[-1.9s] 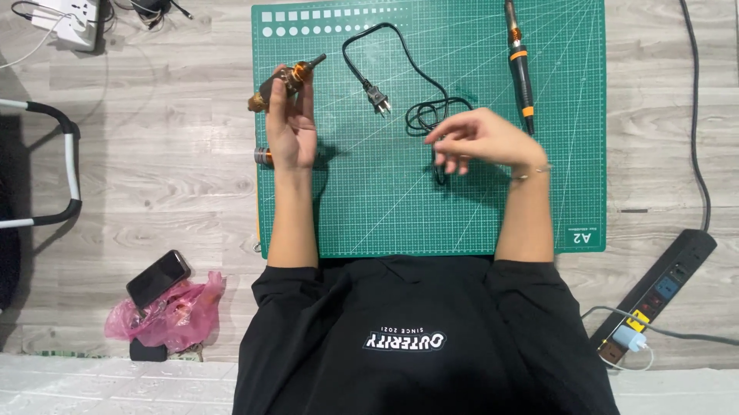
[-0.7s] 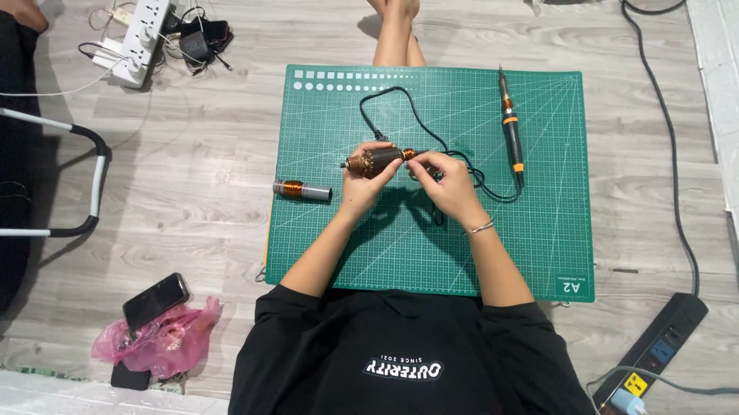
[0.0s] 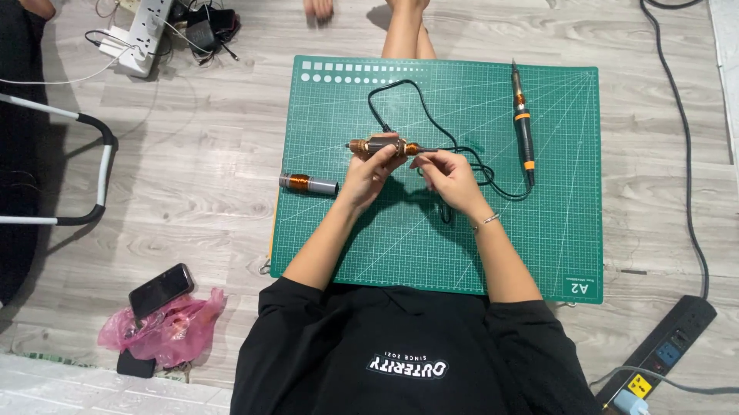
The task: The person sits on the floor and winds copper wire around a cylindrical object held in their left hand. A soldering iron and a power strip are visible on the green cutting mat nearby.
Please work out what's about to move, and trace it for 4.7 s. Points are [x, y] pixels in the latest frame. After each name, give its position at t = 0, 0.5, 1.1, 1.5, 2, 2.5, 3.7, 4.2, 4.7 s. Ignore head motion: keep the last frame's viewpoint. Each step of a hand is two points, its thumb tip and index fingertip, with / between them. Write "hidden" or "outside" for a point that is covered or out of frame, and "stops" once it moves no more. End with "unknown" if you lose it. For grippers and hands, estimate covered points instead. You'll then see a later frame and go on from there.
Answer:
motor armature with copper winding: [383, 146] [393, 163] [385, 148] [392, 163] [388, 153] [390, 159] [389, 165] [379, 147] [396, 167]
left hand: [393, 146]/[393, 133] [415, 176]/[410, 158] [396, 148]/[395, 134] [408, 175]/[408, 158] [405, 155]/[399, 142] [400, 165]/[402, 155] [400, 168]/[400, 160] [392, 146]/[390, 137] [403, 173]/[407, 163]
right hand: [422, 161]/[414, 163] [432, 162]/[427, 168] [420, 165]/[414, 163] [434, 159]/[428, 166] [416, 171]/[409, 171] [423, 171]/[416, 175] [426, 166]/[423, 178] [408, 173]/[402, 173] [434, 162]/[431, 175]

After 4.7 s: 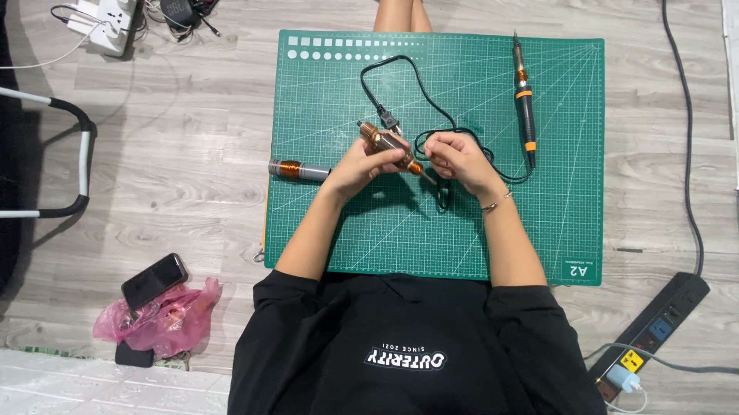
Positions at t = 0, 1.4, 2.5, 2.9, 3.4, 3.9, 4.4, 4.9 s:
motor armature with copper winding: [391, 148] [390, 146] [373, 128] [387, 148] [369, 127] [385, 144] [376, 130] [387, 144]
left hand: [399, 154]/[403, 142] [404, 154]/[404, 138] [382, 123]/[387, 116] [401, 155]/[397, 146] [385, 124]/[380, 117] [396, 147]/[398, 138] [394, 128]/[390, 121] [397, 144]/[398, 135]
right hand: [432, 141]/[428, 155] [431, 142]/[427, 153] [413, 139]/[408, 142] [422, 150]/[420, 158] [406, 150]/[403, 154] [418, 150]/[418, 158] [411, 152]/[407, 155] [421, 144]/[421, 155]

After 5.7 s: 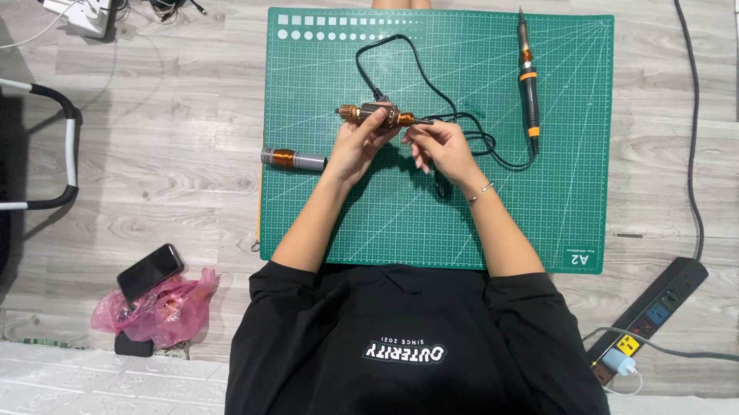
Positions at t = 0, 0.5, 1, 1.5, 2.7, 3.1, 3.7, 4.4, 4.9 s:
motor armature with copper winding: [375, 115] [394, 135] [375, 114] [383, 128] [380, 125] [386, 135] [375, 118] [386, 131] [376, 119]
left hand: [382, 110]/[386, 105] [407, 140]/[407, 132] [388, 111]/[386, 104] [391, 127]/[396, 119] [387, 125]/[391, 116] [409, 147]/[403, 135] [377, 114]/[383, 109] [403, 135]/[402, 125] [392, 119]/[384, 107]
right hand: [415, 132]/[409, 136] [423, 135]/[423, 144] [407, 136]/[400, 141] [426, 128]/[422, 139] [418, 130]/[413, 140] [421, 140]/[419, 155] [406, 140]/[399, 138] [429, 130]/[425, 139] [412, 135]/[405, 135]

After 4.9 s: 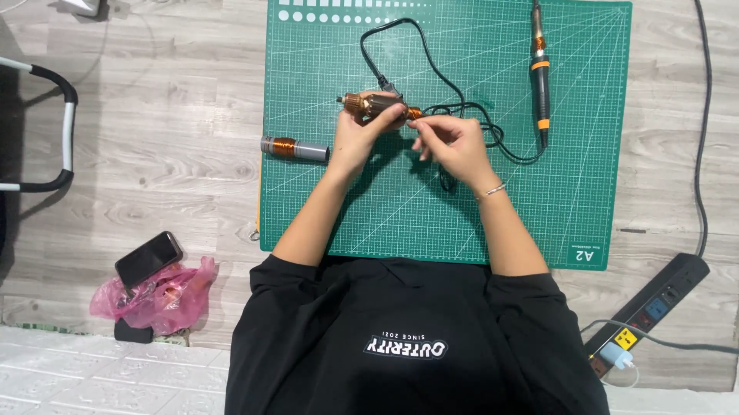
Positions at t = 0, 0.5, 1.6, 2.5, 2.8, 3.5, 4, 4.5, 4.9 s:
motor armature with copper winding: [382, 108] [379, 106] [381, 106] [395, 121] [395, 121] [376, 103] [390, 117] [392, 122] [389, 115]
left hand: [399, 108]/[391, 95] [388, 100]/[394, 96] [399, 104]/[391, 94] [407, 123]/[409, 113] [414, 128]/[409, 113] [385, 100]/[389, 90] [407, 124]/[405, 111] [411, 132]/[407, 115] [412, 122]/[402, 107]
right hand: [420, 125]/[412, 125] [419, 120]/[414, 132] [416, 124]/[409, 121] [445, 110]/[437, 119] [443, 115]/[435, 123] [411, 127]/[400, 127] [432, 123]/[423, 125] [428, 119]/[428, 119] [422, 129]/[422, 130]

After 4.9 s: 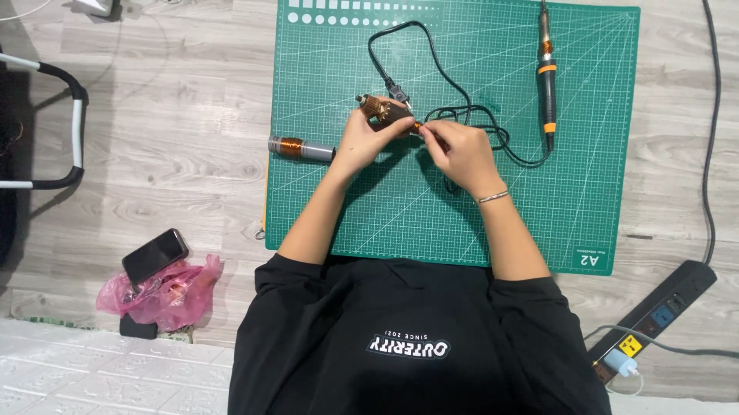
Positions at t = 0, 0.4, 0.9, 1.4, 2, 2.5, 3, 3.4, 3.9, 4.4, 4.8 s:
motor armature with copper winding: [391, 115] [386, 106] [397, 121] [405, 131] [388, 114] [402, 130] [376, 109] [353, 99] [367, 103] [376, 108] [377, 109]
left hand: [414, 122]/[405, 107] [400, 105]/[398, 92] [405, 122]/[413, 112] [426, 141]/[423, 124] [394, 110]/[401, 102] [420, 139]/[418, 122] [384, 104]/[388, 94] [358, 99]/[363, 89] [371, 103]/[374, 92] [401, 114]/[388, 95] [404, 114]/[389, 96]
right hand: [424, 129]/[424, 130] [417, 127]/[409, 128] [440, 141]/[430, 150] [461, 132]/[464, 137] [420, 146]/[414, 146] [444, 129]/[443, 129] [426, 155]/[419, 154] [629, 237]/[627, 233] outside [435, 130]/[432, 79] [413, 132]/[429, 116]

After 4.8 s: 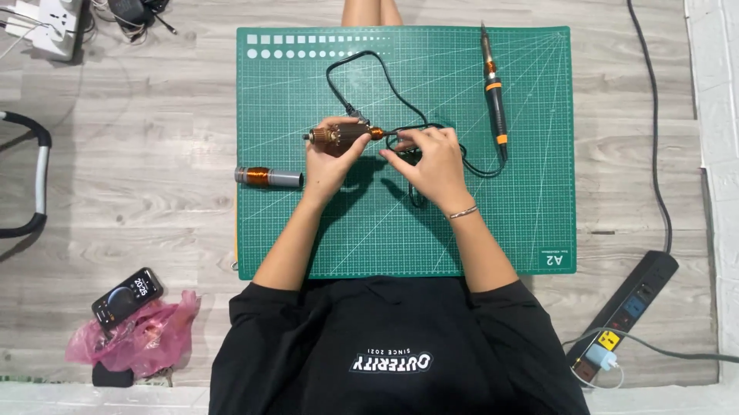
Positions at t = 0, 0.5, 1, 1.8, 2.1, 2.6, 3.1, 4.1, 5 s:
motor armature with copper winding: [348, 135] [353, 137] [348, 129] [352, 136] [353, 134] [365, 149] [366, 154] [349, 127] [359, 140]
left hand: [373, 138]/[357, 122] [377, 140]/[363, 123] [356, 125]/[359, 115] [372, 137]/[363, 124] [362, 131]/[364, 121] [380, 161]/[379, 148] [383, 166]/[381, 151] [357, 125]/[360, 113] [379, 145]/[371, 129]
right hand: [384, 154]/[397, 137] [388, 148]/[386, 153] [385, 144]/[378, 142] [387, 152]/[380, 156] [384, 151]/[375, 153] [396, 159]/[393, 167] [398, 162]/[396, 167] [392, 143]/[386, 141] [396, 147]/[395, 148]

